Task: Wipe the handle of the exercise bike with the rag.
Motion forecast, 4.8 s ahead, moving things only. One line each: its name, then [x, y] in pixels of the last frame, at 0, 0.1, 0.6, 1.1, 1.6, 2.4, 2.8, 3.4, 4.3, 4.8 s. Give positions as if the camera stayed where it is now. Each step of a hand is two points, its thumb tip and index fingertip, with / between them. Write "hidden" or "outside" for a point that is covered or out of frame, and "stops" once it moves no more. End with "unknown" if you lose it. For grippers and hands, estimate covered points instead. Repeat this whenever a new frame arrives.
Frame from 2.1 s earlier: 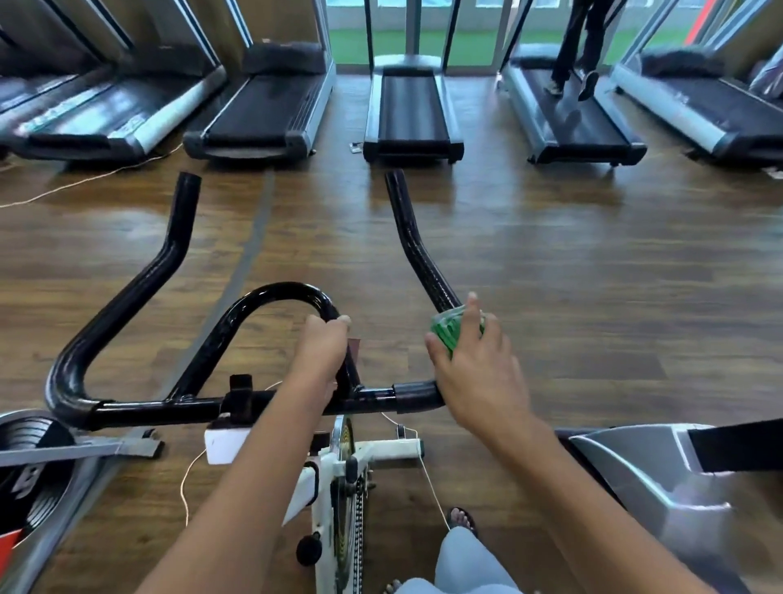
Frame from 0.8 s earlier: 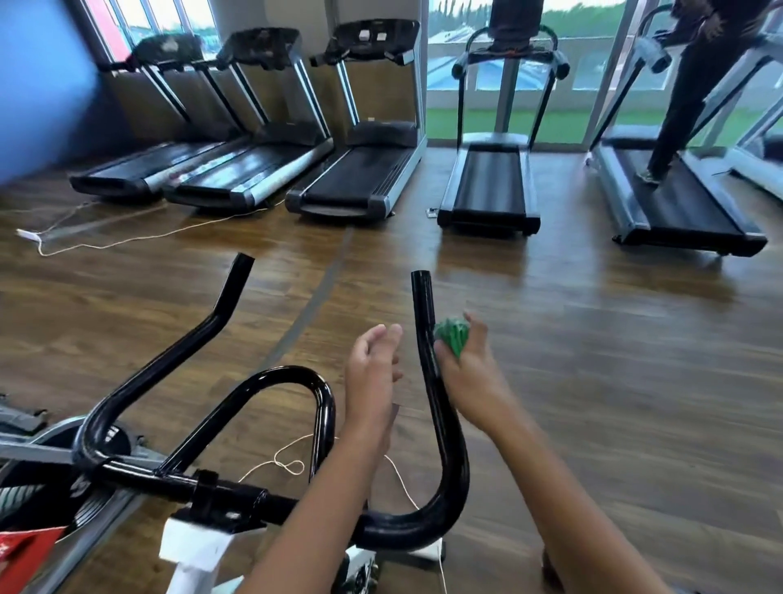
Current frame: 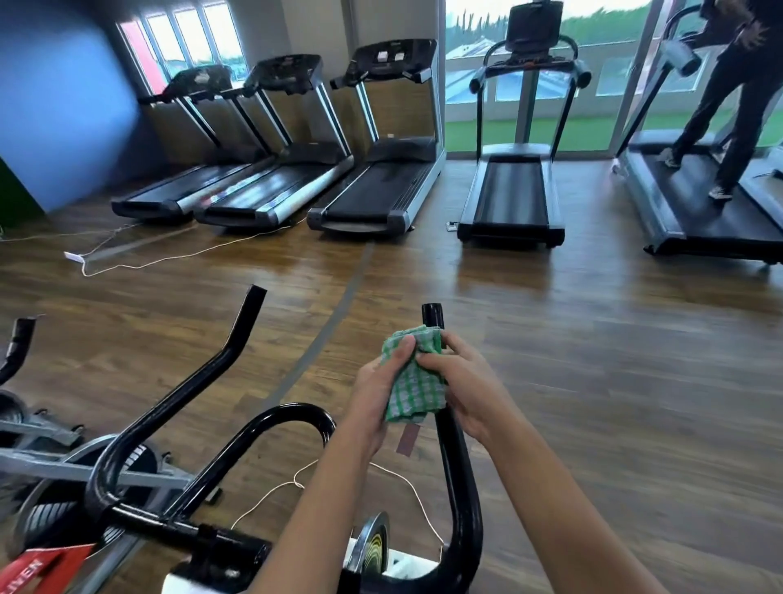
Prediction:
green checkered rag: [414, 374] [419, 374] [394, 362] [428, 310] [427, 309] [428, 359] [428, 401] [411, 549] [436, 357] [498, 335]
left hand: [417, 342]/[432, 352] [407, 339]/[422, 353] [398, 333]/[417, 334] [409, 268]/[436, 299] [424, 282]/[443, 301] [420, 309]/[441, 327] [427, 357]/[444, 383] [440, 565]/[401, 556] [442, 353]/[460, 340] [434, 307]/[423, 293]
right hand: [416, 361]/[410, 341] [421, 360]/[414, 340] [426, 328]/[432, 318] [422, 309]/[421, 300] [431, 311]/[427, 300] [429, 314]/[425, 302] [436, 314]/[430, 305] [436, 314]/[429, 307] [484, 316]/[427, 325] [489, 306]/[496, 302]

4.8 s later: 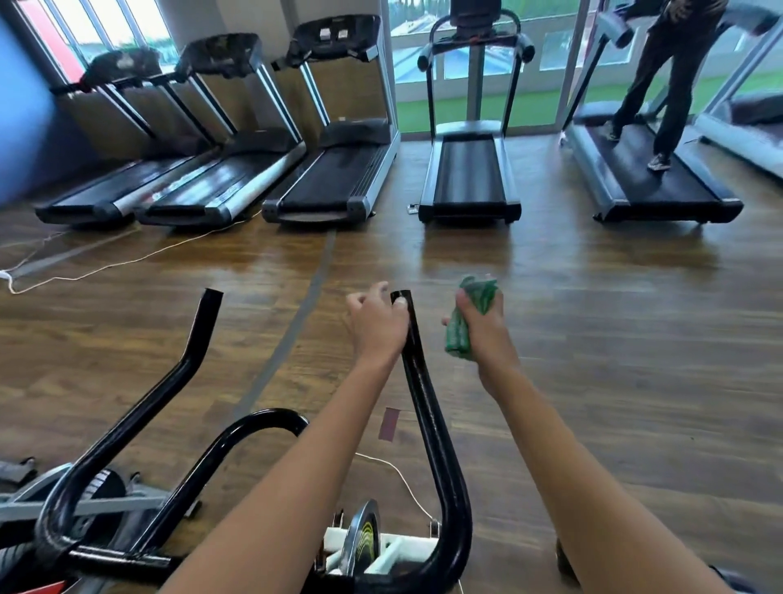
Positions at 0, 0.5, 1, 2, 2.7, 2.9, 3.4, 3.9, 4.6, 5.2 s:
green checkered rag: [469, 316] [418, 316] [435, 369] [478, 569] [472, 449] [480, 377] [438, 305] [372, 290] [310, 304] [319, 361]
left hand: [403, 294]/[390, 280] [396, 309]/[394, 287] [394, 315]/[395, 294] [398, 312]/[399, 289] [397, 311]/[400, 290] [401, 309]/[402, 297] [404, 281]/[399, 290] [348, 272]/[343, 286] [299, 306]/[297, 314] [323, 363]/[300, 383]
right hand: [458, 288]/[465, 284] [406, 300]/[404, 304] [414, 361]/[420, 380] [471, 542]/[472, 540] [455, 414]/[450, 424] [468, 333]/[471, 352] [420, 290]/[418, 295] [359, 290]/[352, 290] [296, 299]/[290, 310] [302, 352]/[312, 380]

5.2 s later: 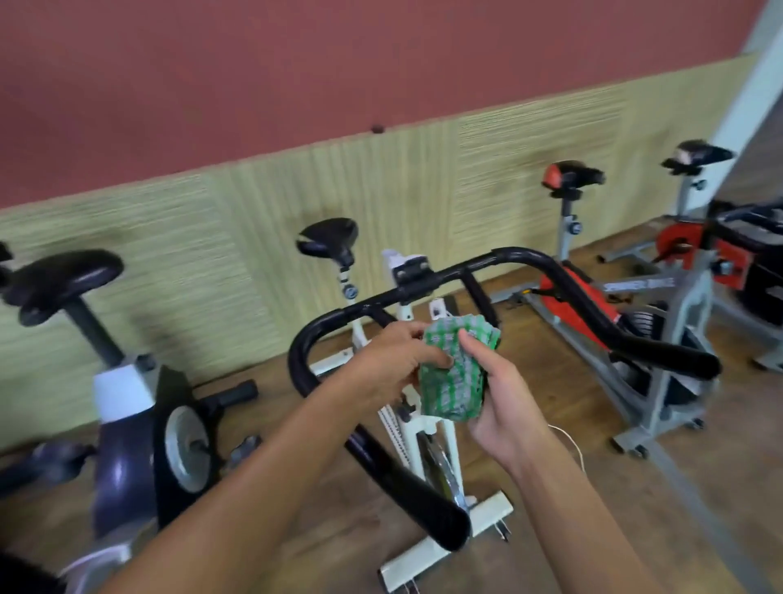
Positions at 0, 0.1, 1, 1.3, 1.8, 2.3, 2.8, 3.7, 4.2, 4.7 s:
green checkered rag: [456, 367] [428, 372] [392, 490] [392, 491] [335, 399] [355, 394] [330, 347] [327, 341] [382, 329] [432, 361]
left hand: [450, 367]/[453, 345] [429, 352]/[415, 339] [338, 399]/[300, 374] [299, 380]/[292, 370] [292, 383]/[293, 369] [284, 385]/[282, 370] [302, 311]/[335, 310] [303, 316]/[324, 348] [346, 299]/[400, 311] [386, 346]/[432, 335]
right hand: [457, 336]/[429, 333] [428, 339]/[402, 341] [371, 441]/[358, 485] [372, 433]/[359, 494] [321, 349]/[294, 399] [318, 372]/[328, 377] [306, 323]/[312, 320] [400, 319]/[406, 327] [411, 316]/[402, 320] [439, 314]/[433, 324]

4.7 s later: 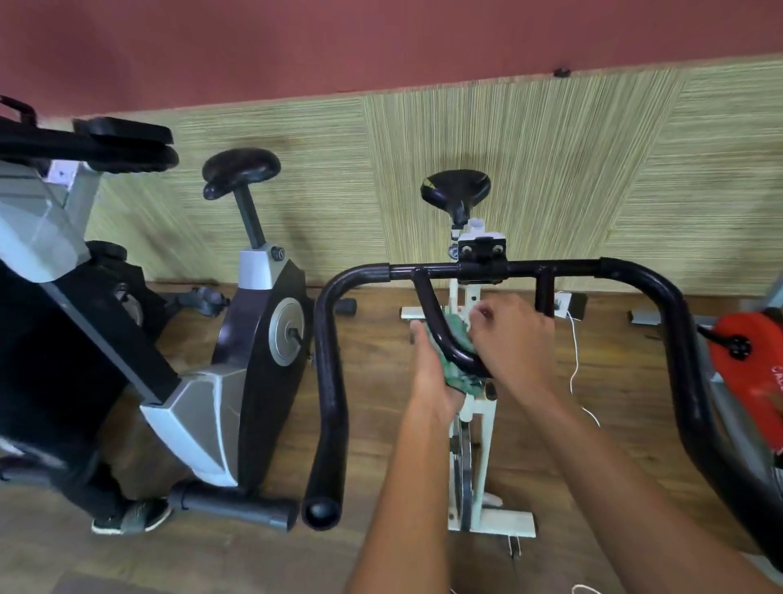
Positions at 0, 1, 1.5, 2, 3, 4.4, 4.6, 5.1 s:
green checkered rag: [456, 353] [413, 275] [419, 291] [416, 285] [420, 277] [482, 235] [504, 251] [600, 300]
left hand: [415, 317]/[471, 327] [432, 271]/[405, 283] [439, 289]/[413, 300] [441, 276]/[415, 293] [438, 276]/[408, 291] [495, 247]/[466, 215] [530, 241]/[511, 220] [577, 291]/[596, 265]
right hand: [481, 308]/[474, 316] [489, 321]/[475, 332] [497, 328]/[479, 340] [491, 290]/[488, 306] [489, 291]/[488, 312] [481, 225]/[468, 250] [519, 220]/[507, 234] [601, 271]/[612, 267]

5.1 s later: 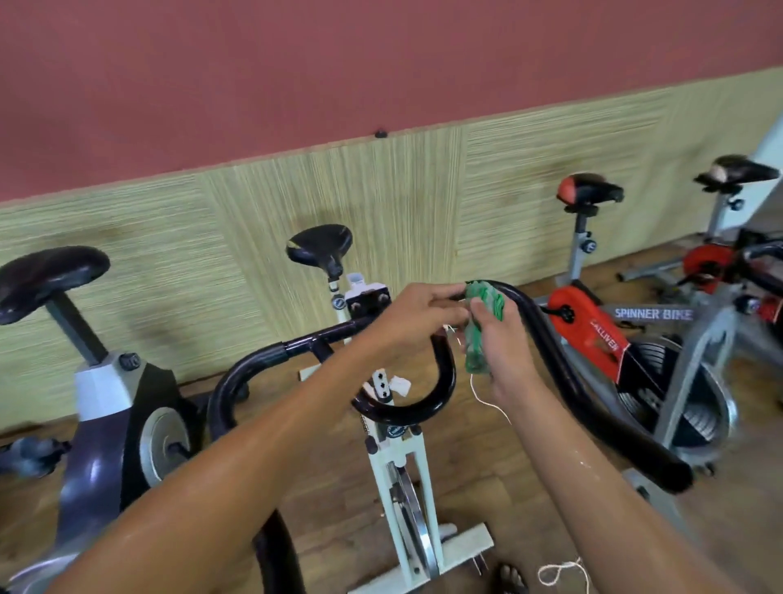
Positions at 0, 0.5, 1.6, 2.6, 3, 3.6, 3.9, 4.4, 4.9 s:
green checkered rag: [481, 321] [455, 328] [415, 289] [390, 307] [398, 310] [364, 410] [378, 419] [445, 317] [444, 360]
left hand: [464, 321]/[469, 294] [341, 328]/[323, 345] [338, 326]/[321, 336] [292, 320]/[283, 350] [288, 320]/[283, 349] [285, 322]/[284, 351] [345, 319]/[327, 313] [349, 316]/[340, 329] [349, 317]/[341, 331]
right hand: [474, 298]/[480, 292] [441, 324]/[462, 320] [418, 292]/[419, 272] [380, 312]/[387, 296] [395, 315]/[392, 293] [354, 432]/[352, 399] [372, 436]/[368, 407] [440, 310]/[439, 331] [449, 333]/[420, 347]

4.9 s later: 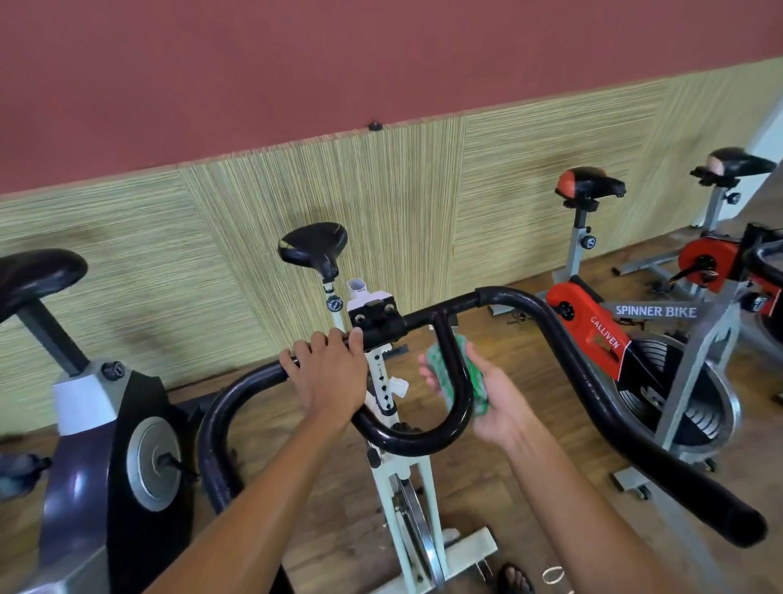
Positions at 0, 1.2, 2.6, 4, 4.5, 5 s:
green checkered rag: [456, 375] [355, 415] [313, 389] [442, 231] [497, 281] [514, 280]
left hand: [351, 330]/[342, 343] [271, 355]/[263, 366] [234, 367]/[249, 381] [448, 230]/[452, 222] [519, 283]/[492, 262] [538, 281]/[507, 280]
right hand: [461, 345]/[429, 361] [351, 397]/[316, 419] [320, 400]/[299, 348] [526, 247]/[513, 263] [548, 295]/[523, 303] [553, 304]/[538, 323]

